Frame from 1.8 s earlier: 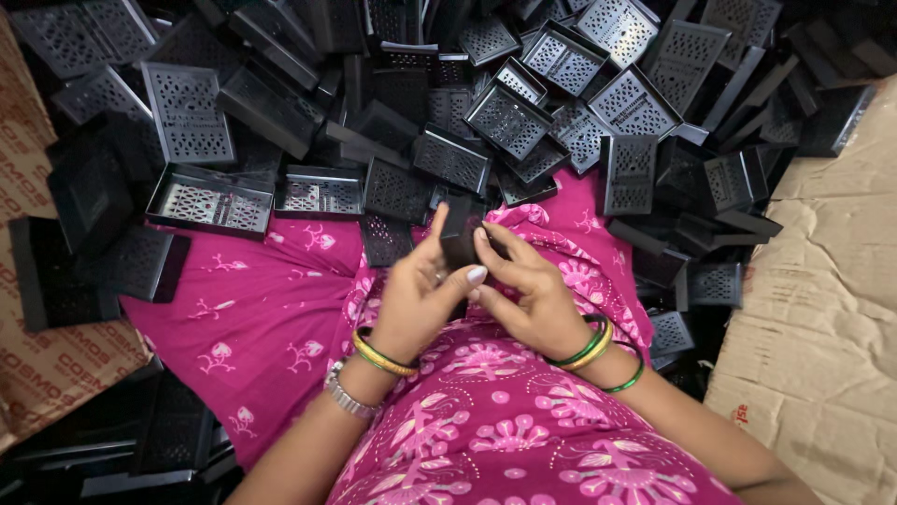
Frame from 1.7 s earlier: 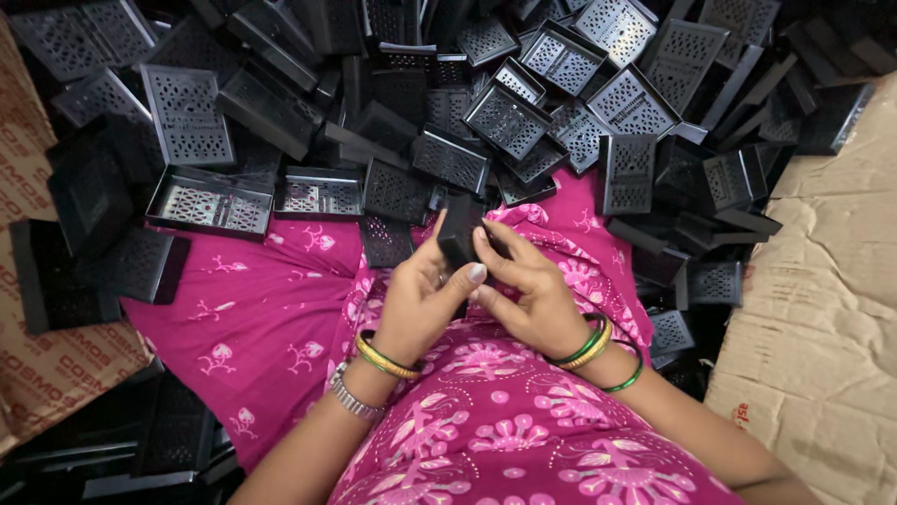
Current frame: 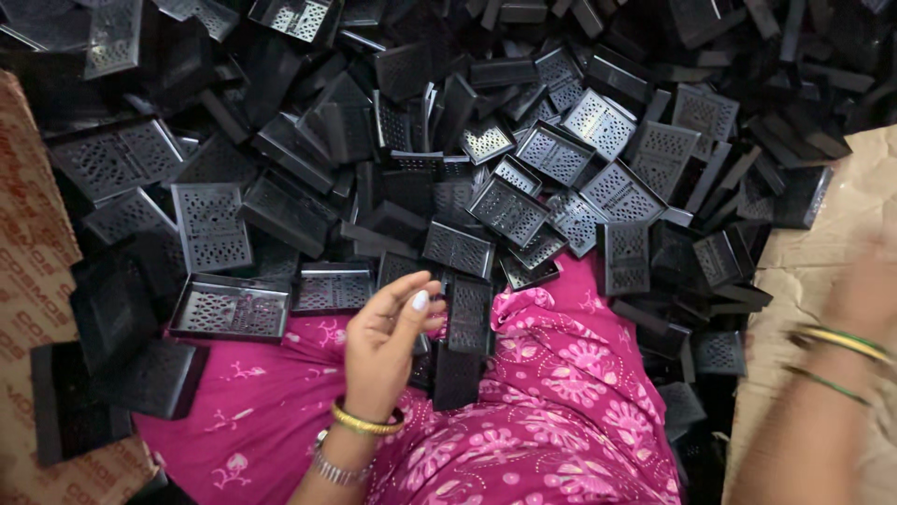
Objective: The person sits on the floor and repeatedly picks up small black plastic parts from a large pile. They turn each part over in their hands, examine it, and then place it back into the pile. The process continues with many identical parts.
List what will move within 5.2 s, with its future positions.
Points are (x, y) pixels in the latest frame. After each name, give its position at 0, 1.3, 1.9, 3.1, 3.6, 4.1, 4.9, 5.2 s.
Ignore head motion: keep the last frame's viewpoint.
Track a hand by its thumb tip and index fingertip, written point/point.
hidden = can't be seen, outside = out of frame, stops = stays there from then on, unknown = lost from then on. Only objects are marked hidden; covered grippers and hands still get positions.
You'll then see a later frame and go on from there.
black perforated plastic case half: hidden (412, 299) (426, 310) (490, 355) (697, 275) hidden hidden hidden
black perforated plastic case half: (507, 210) (505, 212) (461, 309) (492, 337) (695, 259) hidden hidden hidden
left hand: (417, 300)/(424, 277) (389, 295)/(387, 254) (428, 319)/(408, 266) (484, 365)/(481, 326) (503, 376)/(485, 305) (422, 315)/(424, 290) (383, 321)/(378, 281) (368, 308)/(386, 289)
right hand: (796, 197)/(789, 195) (517, 243)/(528, 229) (479, 345)/(472, 310) (512, 363)/(497, 331) (708, 297)/(706, 284) unknown

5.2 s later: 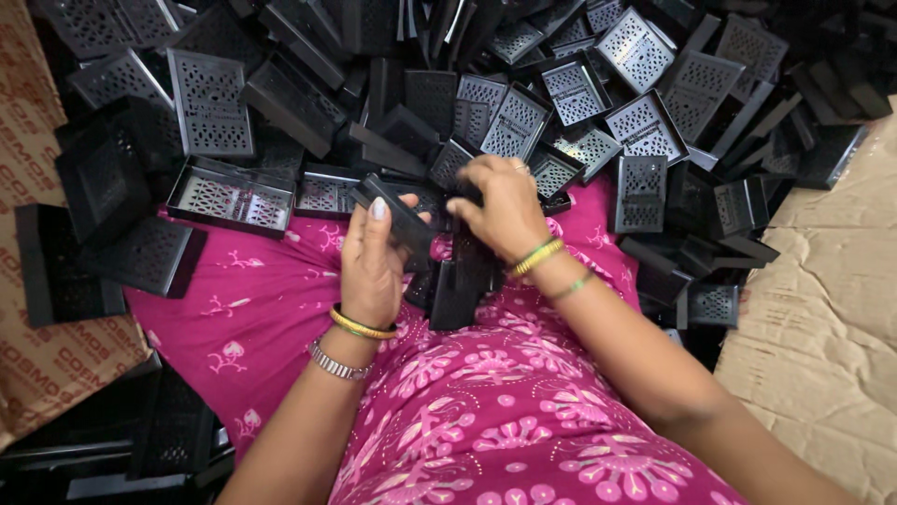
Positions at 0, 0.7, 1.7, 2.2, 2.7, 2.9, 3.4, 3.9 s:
black perforated plastic case half: (394, 217) (423, 219) (459, 244) (675, 212) hidden hidden hidden hidden
black perforated plastic case half: (457, 167) (457, 231) (467, 235) (671, 205) hidden hidden hidden hidden
black perforated plastic case half: hidden hidden hidden hidden hidden hidden (373, 173) (384, 200)
black perforated plastic case half: (514, 126) (514, 126) (514, 126) (514, 126) (514, 126) (514, 126) (514, 126) (496, 112)
left hand: (375, 208)/(394, 193) (417, 223)/(405, 175) (435, 237)/(429, 200) (468, 260)/(464, 215) (420, 192)/(429, 170) (403, 162)/(419, 147) (317, 163)/(387, 146) (333, 163)/(377, 136)
right hand: (456, 203)/(461, 186) (473, 245)/(467, 215) (473, 281)/(465, 227) (658, 241)/(682, 207) unknown

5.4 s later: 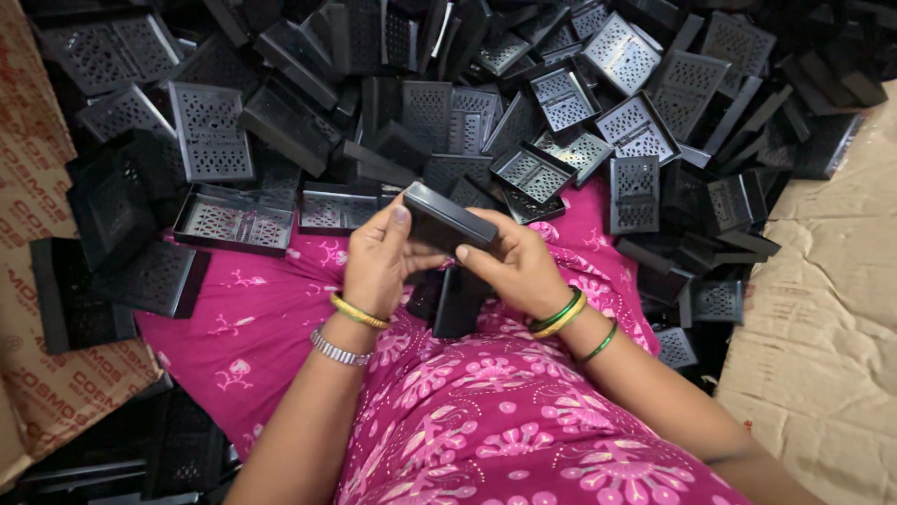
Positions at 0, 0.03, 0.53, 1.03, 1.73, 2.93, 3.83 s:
black perforated plastic case half: (426, 115) (426, 115) (426, 115) (426, 115) (438, 139) (435, 242) (433, 235)
black perforated plastic case half: hidden hidden hidden hidden hidden (457, 191) (442, 229)
left hand: (405, 210)/(421, 191) (406, 212)/(421, 192) (389, 208)/(389, 176) (383, 201)/(396, 181) (394, 208)/(398, 181) (407, 217)/(412, 180) (420, 225)/(408, 192)
right hand: (460, 256)/(455, 215) (465, 255)/(458, 215) (823, 178)/(850, 158) (849, 168)/(856, 161) (455, 109)/(429, 94) (464, 227)/(473, 192) (471, 258)/(456, 228)

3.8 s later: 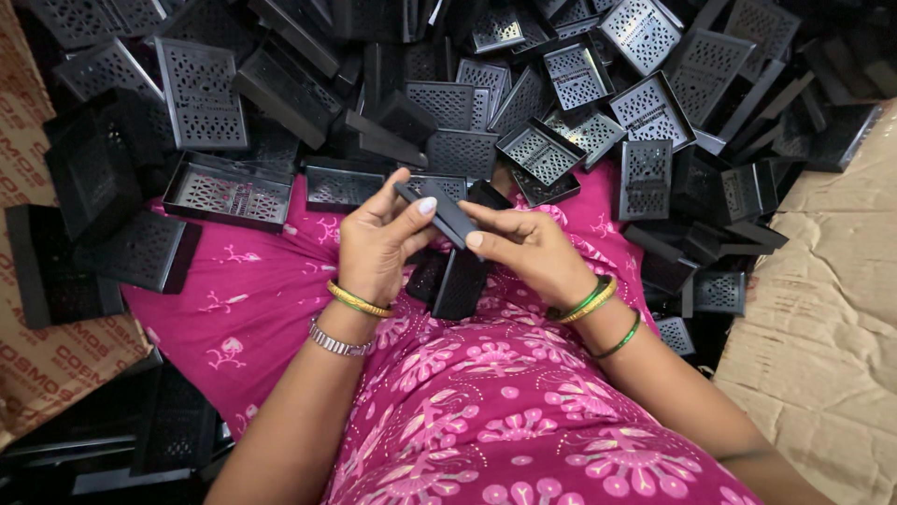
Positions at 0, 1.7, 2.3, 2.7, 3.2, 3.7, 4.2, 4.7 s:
black perforated plastic case half: hidden hidden (473, 98) (417, 213) (425, 205) (428, 204) (451, 220) (464, 228)
black perforated plastic case half: (540, 151) (540, 151) (511, 157) (493, 161) (506, 138) (465, 213) (459, 213) (469, 223)
left hand: (424, 204)/(412, 168) (439, 211)/(451, 195) (424, 204)/(448, 203) (366, 183)/(409, 157) (398, 191)/(400, 161) (430, 207)/(414, 155) (445, 220)/(429, 176) (465, 234)/(441, 182)
right hand: (477, 240)/(462, 208) outside (500, 89)/(502, 85) (481, 195)/(494, 172) (511, 156)/(525, 148) (493, 224)/(478, 189) (488, 234)/(470, 209) (474, 265)/(464, 217)

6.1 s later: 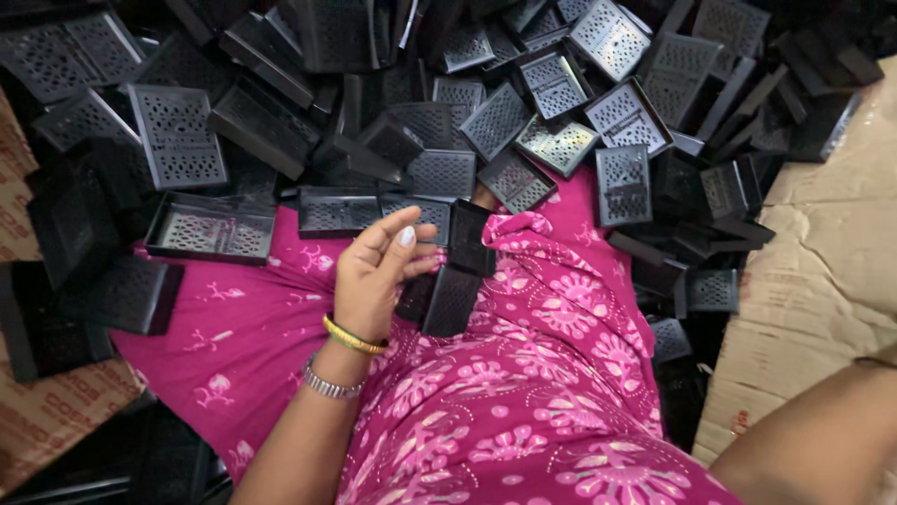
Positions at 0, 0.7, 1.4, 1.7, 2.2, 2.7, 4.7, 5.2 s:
black perforated plastic case half: hidden hidden (454, 231) (417, 238) (406, 224) (431, 246) hidden hidden
black perforated plastic case half: hidden hidden (477, 226) (452, 236) (447, 248) (454, 251) hidden hidden
black perforated plastic case half: (495, 121) (495, 121) (495, 121) (495, 121) (495, 121) (495, 121) (495, 121) (458, 172)
left hand: (405, 233)/(416, 212) (428, 232)/(439, 210) (406, 217)/(438, 203) (388, 214)/(415, 182) (381, 213)/(391, 172) (430, 240)/(407, 190) (422, 238)/(429, 209) (411, 229)/(427, 210)

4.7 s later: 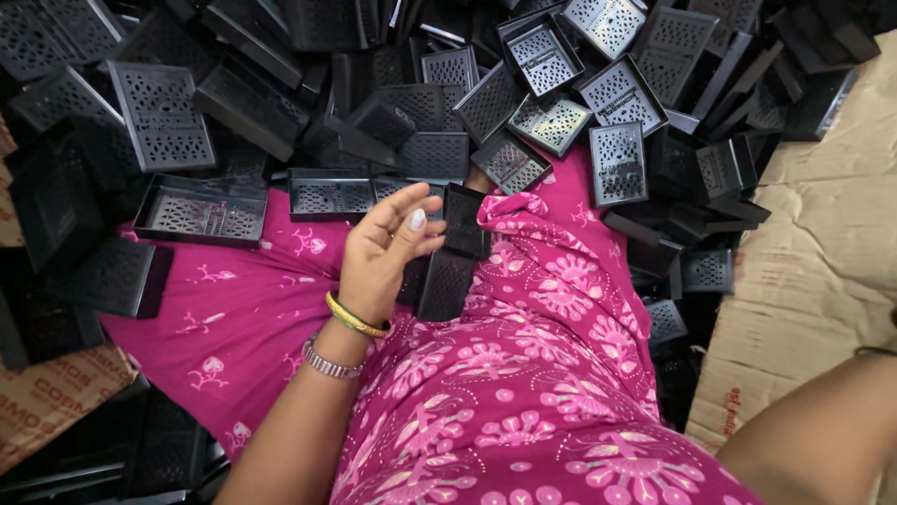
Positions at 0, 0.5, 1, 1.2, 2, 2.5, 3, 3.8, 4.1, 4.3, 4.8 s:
black perforated plastic case half: (489, 101) (452, 153) (411, 209) (398, 208) (411, 207) (429, 230) (443, 221) hidden hidden hidden hidden
black perforated plastic case half: hidden hidden hidden hidden (459, 218) (440, 230) (449, 216) hidden hidden hidden hidden
left hand: (415, 218)/(422, 189) (404, 210)/(420, 191) (391, 204)/(380, 168) (405, 213)/(380, 167) (405, 216)/(395, 165) (429, 232)/(416, 185) (449, 237)/(460, 228) (383, 203)/(405, 193) (370, 186)/(392, 179) (378, 181)/(401, 178) (260, 139)/(310, 109)

